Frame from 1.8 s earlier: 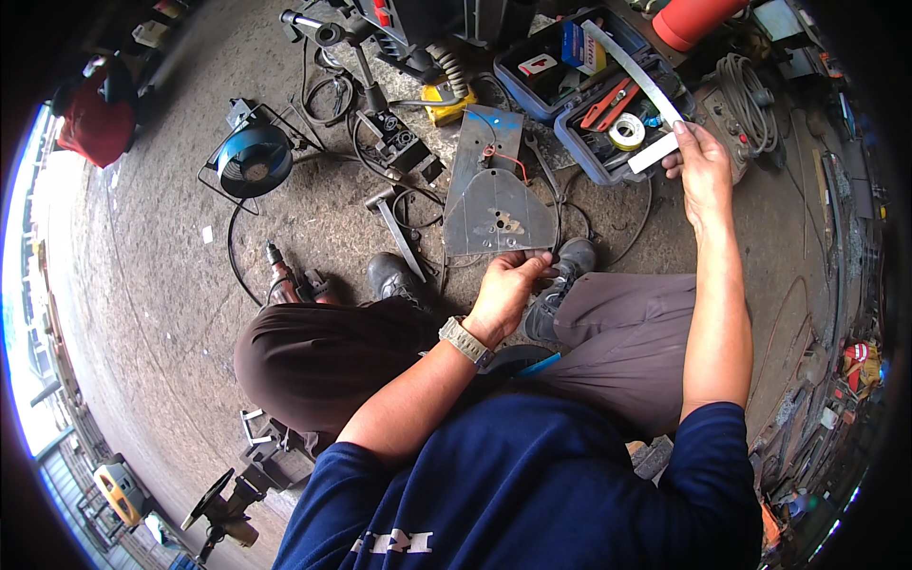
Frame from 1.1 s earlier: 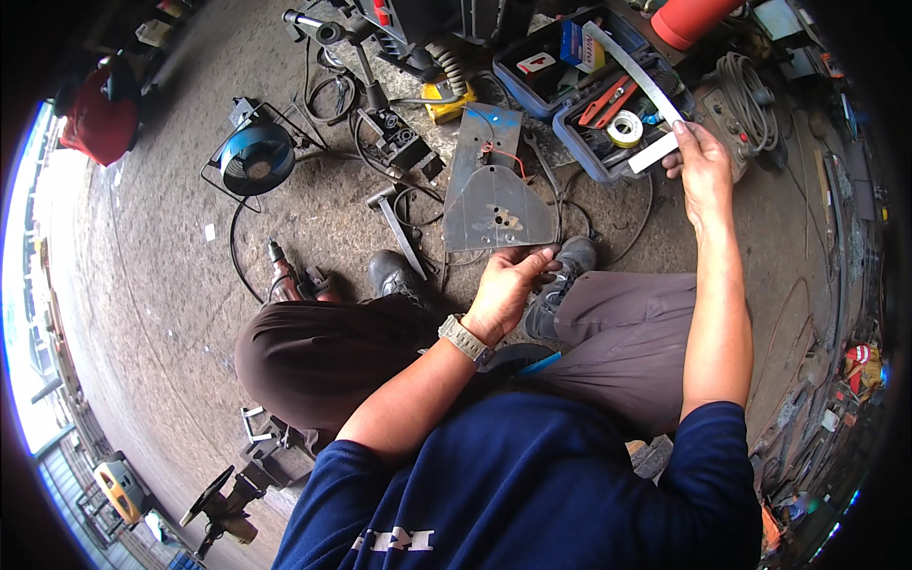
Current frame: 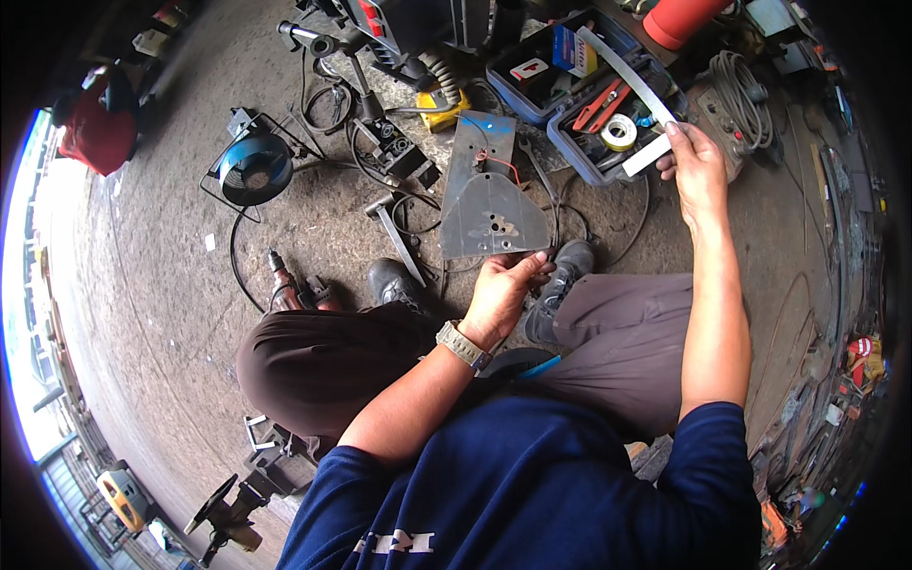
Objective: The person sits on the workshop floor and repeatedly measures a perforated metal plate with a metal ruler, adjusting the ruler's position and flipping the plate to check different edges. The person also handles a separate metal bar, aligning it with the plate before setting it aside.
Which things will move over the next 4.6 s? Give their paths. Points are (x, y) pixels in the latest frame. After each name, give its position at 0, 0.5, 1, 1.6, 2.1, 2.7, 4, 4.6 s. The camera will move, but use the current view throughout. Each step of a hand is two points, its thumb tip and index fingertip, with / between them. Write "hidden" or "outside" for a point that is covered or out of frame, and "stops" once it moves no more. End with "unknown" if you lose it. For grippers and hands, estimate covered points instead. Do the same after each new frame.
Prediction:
left hand: (540, 255)/(545, 249) (541, 256)/(545, 249) (540, 252)/(544, 249) (539, 252)/(543, 250) (541, 253)/(546, 250) (541, 252)/(545, 251) (531, 264)/(533, 251) (444, 238)/(442, 240)

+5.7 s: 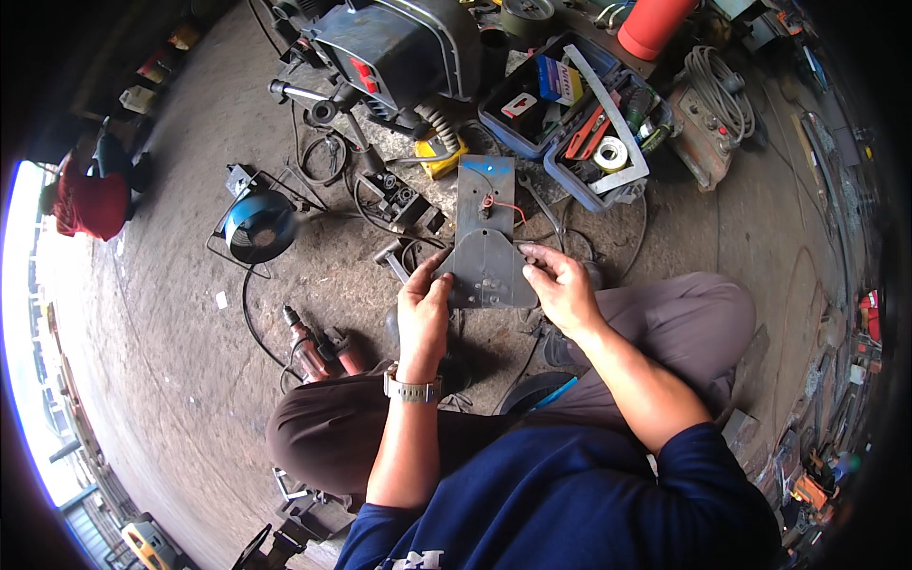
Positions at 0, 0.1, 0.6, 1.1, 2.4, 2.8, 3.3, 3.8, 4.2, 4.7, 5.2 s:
perforated rounded triangular metal plate: (489, 274) (488, 274) (488, 275) (488, 276) (502, 298) (507, 271) (488, 257) stops
left hand: (450, 276)/(448, 252) (452, 276)/(450, 252) (455, 275)/(453, 256) (442, 273)/(449, 254) (522, 333)/(503, 302) (507, 312)/(504, 293) (471, 295)/(476, 281) (471, 293)/(480, 283) (462, 292)/(474, 283) (464, 292)/(476, 285) (462, 292)/(476, 295)
right hand: (526, 268)/(522, 252) (526, 270)/(521, 252) (531, 272)/(525, 254) (529, 271)/(522, 253) (545, 276)/(534, 275) (548, 248)/(541, 246) (544, 237)/(535, 223) stops

